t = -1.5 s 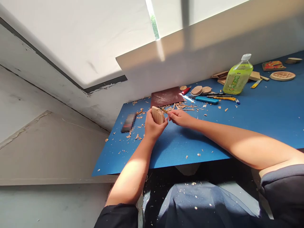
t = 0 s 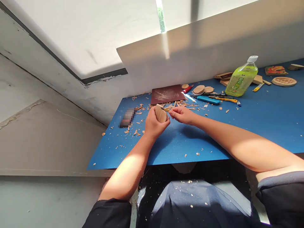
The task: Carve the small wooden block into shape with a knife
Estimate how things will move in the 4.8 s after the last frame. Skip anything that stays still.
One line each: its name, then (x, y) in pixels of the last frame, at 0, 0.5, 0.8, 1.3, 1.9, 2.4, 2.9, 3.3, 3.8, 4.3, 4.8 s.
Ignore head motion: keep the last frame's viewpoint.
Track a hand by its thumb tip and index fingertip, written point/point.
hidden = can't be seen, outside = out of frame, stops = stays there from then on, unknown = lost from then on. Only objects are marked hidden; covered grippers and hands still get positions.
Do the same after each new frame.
small rounded wooden block: (161, 115) (160, 113) (160, 113) (163, 117) (159, 113) (154, 110) (156, 109) (155, 111) (158, 112) (164, 117) (163, 117)
thin yellow carving knife: (167, 110) (167, 109) (168, 109) (171, 112) (167, 109) (176, 100) (174, 103) (173, 103) (168, 109) (170, 117) (170, 115)
left hand: (169, 119)/(159, 108) (169, 117)/(158, 107) (170, 118)/(159, 107) (172, 122)/(165, 111) (170, 116)/(159, 107) (151, 107)/(152, 106) (154, 108)/(151, 105) (154, 107)/(154, 107) (169, 119)/(163, 111) (173, 125)/(167, 113) (172, 124)/(166, 114)
right hand: (168, 112)/(173, 118) (167, 111)/(171, 118) (169, 110)/(174, 117) (172, 113)/(180, 118) (166, 110)/(171, 117) (174, 104)/(178, 107) (173, 108)/(175, 110) (172, 107)/(173, 110) (171, 111)/(174, 116) (170, 119)/(183, 120) (169, 116)/(179, 122)

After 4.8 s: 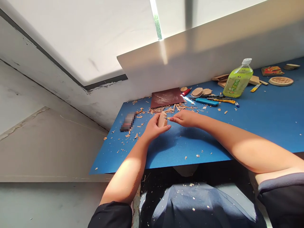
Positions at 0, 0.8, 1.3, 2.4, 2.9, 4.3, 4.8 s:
thin yellow carving knife: (169, 118) (174, 106) (169, 117) (168, 114) (168, 117) (169, 111) (169, 118)
left hand: (171, 126)/(166, 117) (167, 121)/(162, 114) (170, 125)/(166, 117) (169, 121)/(164, 117) (170, 125)/(164, 119) (167, 121)/(164, 117) (168, 126)/(167, 121)
right hand: (169, 119)/(179, 124) (174, 107)/(181, 114) (169, 119)/(177, 123) (169, 116)/(175, 117) (168, 118)/(175, 119) (170, 114)/(174, 119) (170, 118)/(180, 124)

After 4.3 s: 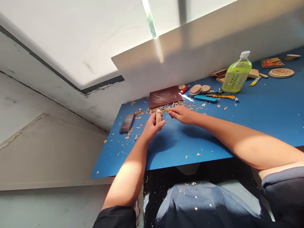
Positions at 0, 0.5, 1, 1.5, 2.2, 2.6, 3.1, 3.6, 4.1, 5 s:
thin yellow carving knife: (167, 110) (167, 118) (164, 116) (163, 115) (162, 114) (162, 114) (161, 114) (161, 113) (161, 114) (165, 110)
left hand: (165, 121)/(162, 117) (166, 126)/(165, 121) (168, 121)/(163, 118) (166, 118)/(162, 115) (165, 117)/(160, 117) (165, 116)/(160, 118) (165, 116)/(159, 116) (163, 115)/(159, 117) (163, 115)/(158, 117) (161, 118)/(160, 114)
right hand: (168, 113)/(173, 118) (168, 118)/(179, 123) (164, 117)/(173, 123) (163, 116)/(167, 124) (160, 116)/(166, 123) (159, 116)/(166, 122) (159, 115)/(165, 122) (159, 114)/(166, 122) (159, 114)/(166, 122) (164, 109)/(167, 118)

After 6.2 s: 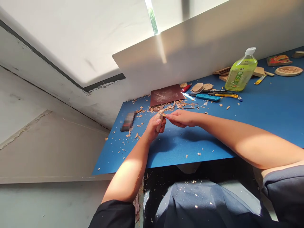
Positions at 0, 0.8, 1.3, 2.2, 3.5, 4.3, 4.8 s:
small rounded wooden block: (160, 118) (152, 120) (156, 119) (158, 117) stops
thin yellow carving knife: (165, 115) (167, 109) (166, 109) (163, 115) (166, 112) (165, 113) (168, 114)
left hand: (161, 120)/(165, 119) (144, 116)/(161, 119) (154, 120)/(165, 115) (166, 120)/(162, 114) (167, 120)/(162, 113) (169, 120)/(160, 112) (170, 121)/(160, 111)
right hand: (165, 115)/(177, 121) (166, 109)/(175, 117) (166, 109)/(174, 117) (162, 116)/(168, 124) (165, 113)/(174, 120) (164, 114)/(172, 121) (169, 115)/(176, 121)

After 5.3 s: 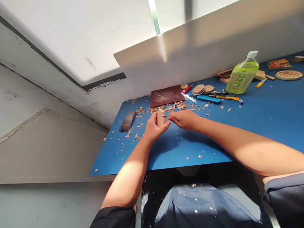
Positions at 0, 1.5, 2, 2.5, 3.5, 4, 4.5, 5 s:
left hand: (171, 122)/(164, 115) (169, 119)/(163, 119) (169, 121)/(163, 119) (169, 120)/(163, 120) (168, 121)/(163, 121) (167, 120)/(161, 123) (168, 121)/(164, 120) (167, 119)/(162, 122)
right hand: (169, 119)/(172, 121) (171, 116)/(175, 114) (169, 118)/(174, 117) (171, 115)/(175, 114) (170, 117)/(174, 115) (171, 116)/(175, 114) (169, 118)/(173, 117) (171, 115)/(175, 114)

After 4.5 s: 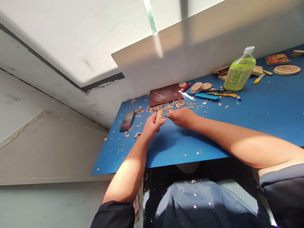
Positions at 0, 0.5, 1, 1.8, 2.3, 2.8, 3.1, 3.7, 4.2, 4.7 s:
small rounded wooden block: (159, 117) (159, 117) (160, 116) (150, 113) (158, 117) (158, 117) stops
thin yellow carving knife: (165, 115) (167, 113) (166, 115) (171, 108) (170, 106) (165, 115) (166, 114) stops
left hand: (166, 120)/(162, 119) (165, 118)/(160, 121) (166, 119)/(163, 118) (156, 116)/(156, 114) (166, 122)/(160, 114) (167, 122)/(160, 114) (168, 123)/(161, 115) (170, 121)/(161, 113) (171, 123)/(162, 115) (170, 122)/(160, 113)
right hand: (167, 116)/(171, 116) (170, 114)/(173, 112) (166, 117)/(171, 116) (172, 108)/(177, 108) (171, 109)/(172, 111) (165, 116)/(172, 123) (166, 115)/(174, 121) (166, 114)/(174, 120) (168, 115)/(177, 120) (166, 113)/(173, 119)

